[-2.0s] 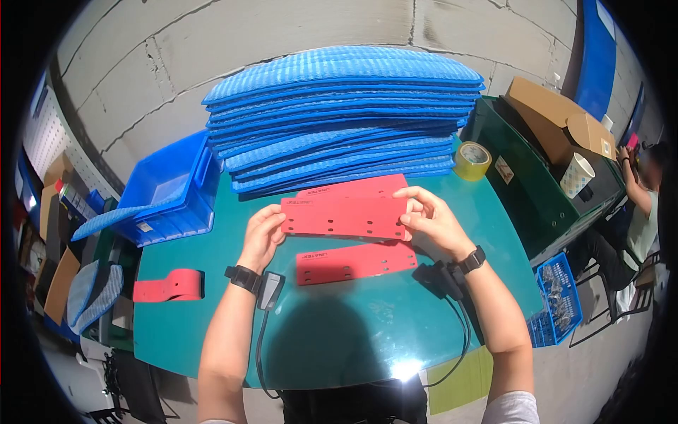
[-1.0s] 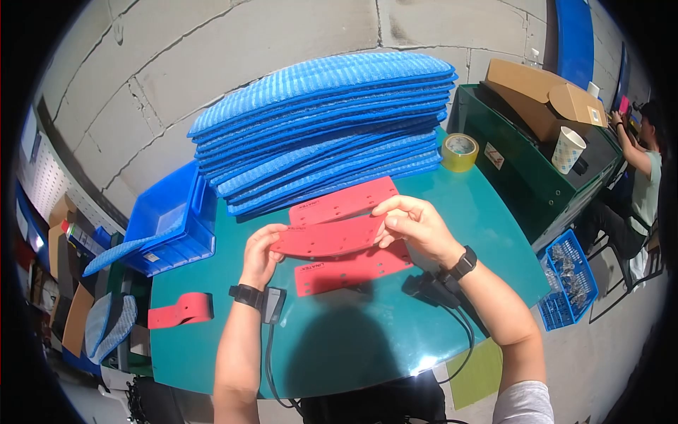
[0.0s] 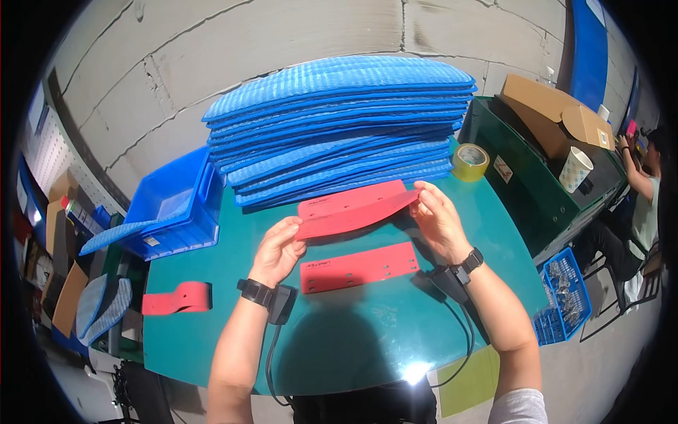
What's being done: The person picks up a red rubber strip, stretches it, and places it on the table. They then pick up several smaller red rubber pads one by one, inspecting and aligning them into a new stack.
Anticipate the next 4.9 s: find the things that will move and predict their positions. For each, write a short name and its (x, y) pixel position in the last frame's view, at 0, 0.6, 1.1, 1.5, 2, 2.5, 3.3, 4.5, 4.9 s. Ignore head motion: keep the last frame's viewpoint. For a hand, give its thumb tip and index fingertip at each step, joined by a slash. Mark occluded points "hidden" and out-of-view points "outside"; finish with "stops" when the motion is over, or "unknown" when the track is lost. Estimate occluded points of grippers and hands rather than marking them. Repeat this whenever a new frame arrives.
red perforated rubber pad: (357, 219) (358, 215) (362, 214) (361, 222) (368, 227) (350, 219) (353, 228) (355, 258) (357, 264)
left hand: (295, 226)/(299, 220) (294, 223)/(301, 221) (292, 223)/(300, 212) (313, 239)/(304, 216) (325, 249)/(316, 208) (300, 241)/(295, 199) (299, 238)/(296, 242) (297, 270)/(291, 272) (299, 274)/(291, 276)
right hand: (423, 192)/(415, 185) (424, 191)/(414, 192) (419, 196)/(405, 201) (403, 216)/(401, 200) (402, 220)/(399, 202) (401, 217)/(400, 198) (403, 216)/(402, 207) (412, 241)/(411, 236) (413, 245)/(412, 239)

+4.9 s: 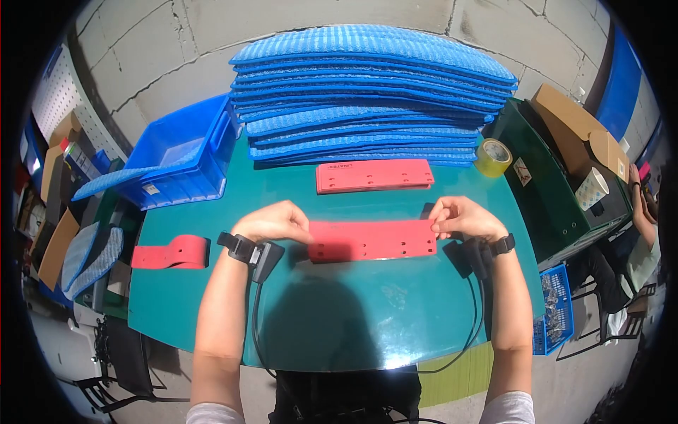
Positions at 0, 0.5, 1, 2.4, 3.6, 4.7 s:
red perforated rubber pad: (372, 237) (372, 239) (373, 239) (372, 243) (373, 252) (373, 252)
left hand: (311, 240)/(302, 241) (310, 243)/(297, 242) (310, 237)/(310, 225) (310, 246)/(311, 233) (323, 190)/(316, 169) (319, 189)/(318, 188)
right hand: (435, 227)/(434, 221) (431, 230)/(431, 225) (430, 227)/(428, 225) (426, 234)/(428, 229) (432, 179)/(435, 173) (435, 183)/(432, 178)

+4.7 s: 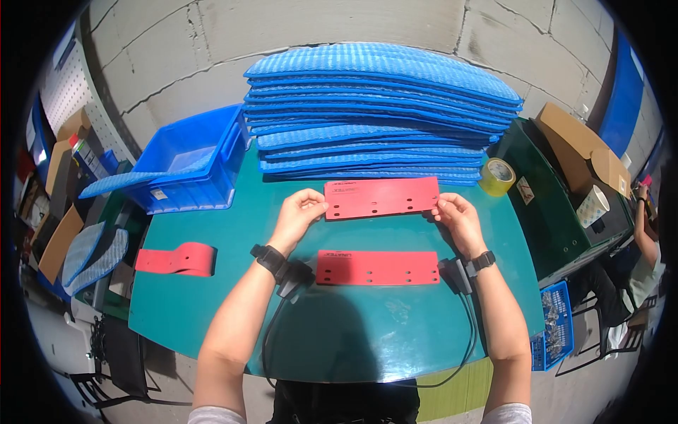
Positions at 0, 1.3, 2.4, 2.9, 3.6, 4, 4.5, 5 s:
red perforated rubber pad: (381, 199) (381, 219) (378, 211) (376, 212) (372, 212) (373, 215) (379, 213) (385, 209)
left hand: (327, 204)/(326, 204) (320, 209)/(321, 203) (320, 208)/(323, 204) (320, 209)/(323, 192) (320, 209)/(322, 190) (312, 202)/(318, 189) (312, 200)/(322, 195) (310, 195)/(324, 190)
right hand: (440, 202)/(437, 197) (439, 217)/(436, 213) (436, 218)/(433, 213) (436, 214)/(428, 199) (435, 214)/(422, 196) (430, 220)/(426, 200) (443, 207)/(431, 203) (448, 203)/(435, 205)

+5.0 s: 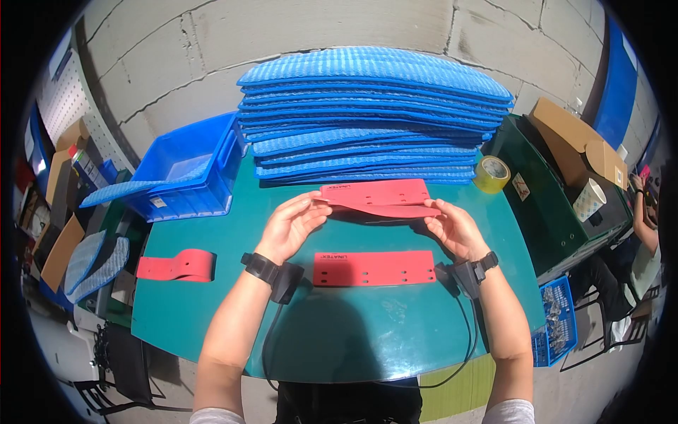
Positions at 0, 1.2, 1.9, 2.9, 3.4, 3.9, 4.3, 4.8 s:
left hand: (305, 199)/(319, 193) (325, 209)/(330, 195) (320, 210)/(324, 202) (315, 209)/(317, 202) (315, 210)/(317, 204) stops
right hand: (441, 202)/(429, 204) (438, 202)/(432, 194) (435, 206)/(429, 201) (432, 208)/(427, 203) (434, 207)/(429, 203) (435, 207)/(431, 203) (435, 209)/(432, 204) (436, 217)/(434, 209)

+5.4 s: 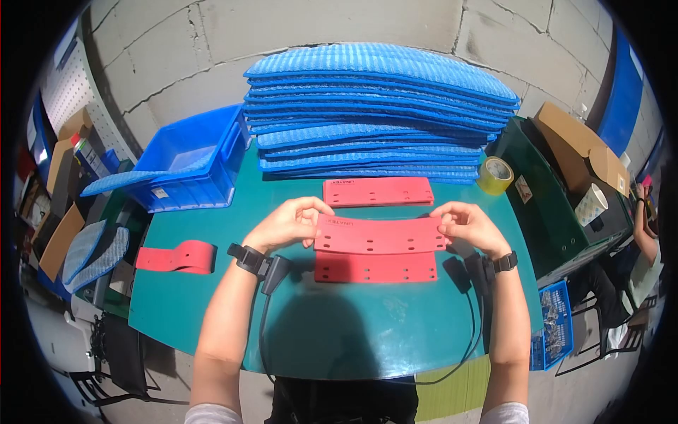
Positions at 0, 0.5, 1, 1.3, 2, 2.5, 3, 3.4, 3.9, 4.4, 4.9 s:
red perforated rubber pad: (379, 235) (375, 260) stops
red perforated rubber pad: (377, 192) (377, 192) (377, 192) (377, 192) (377, 192) (377, 192) (377, 192) (376, 193) (385, 203) (382, 205) (379, 202)
left hand: (323, 231)/(330, 217) (319, 255)/(325, 242) (319, 256)/(321, 248) (319, 257)/(321, 249) (321, 255)/(320, 248) (325, 245)/(324, 241) (323, 213)/(326, 196) (324, 209)/(328, 195) (331, 215)/(337, 198) (334, 217)/(339, 213) (330, 211)/(331, 208)
right hand: (441, 228)/(434, 219) (436, 252)/(429, 242) (437, 259)/(430, 248) (434, 258)/(427, 249) (433, 259)/(429, 251) (433, 248)/(429, 242) (432, 215)/(429, 195) (433, 207)/(431, 188) (450, 193)/(447, 205) (437, 207)/(440, 211) (434, 208)/(435, 205)

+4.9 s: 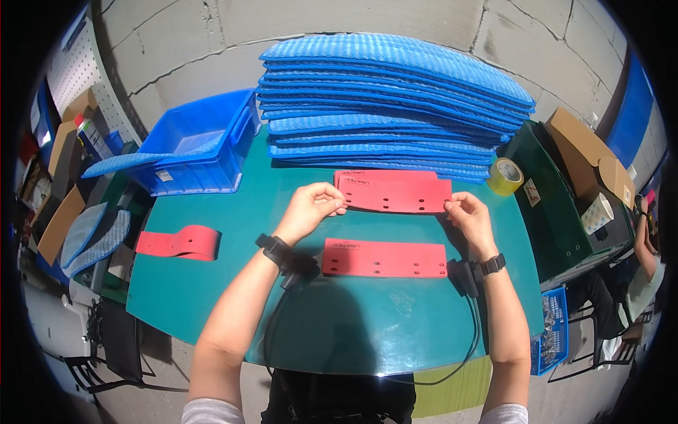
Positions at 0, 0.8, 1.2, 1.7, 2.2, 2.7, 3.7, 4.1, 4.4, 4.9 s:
left hand: (341, 202)/(343, 199) (334, 194)/(337, 190) (331, 190)/(333, 188) (326, 188)/(328, 186) (321, 186)/(323, 184) (320, 185)/(323, 181) stops
right hand: (446, 205)/(447, 201) (457, 198)/(454, 190) (460, 196)/(455, 188) (458, 197)/(453, 191) (458, 198)/(453, 191) (464, 195)/(459, 189) (464, 199)/(460, 195) (464, 200)/(461, 196) (463, 201)/(460, 197) (460, 204)/(457, 198)

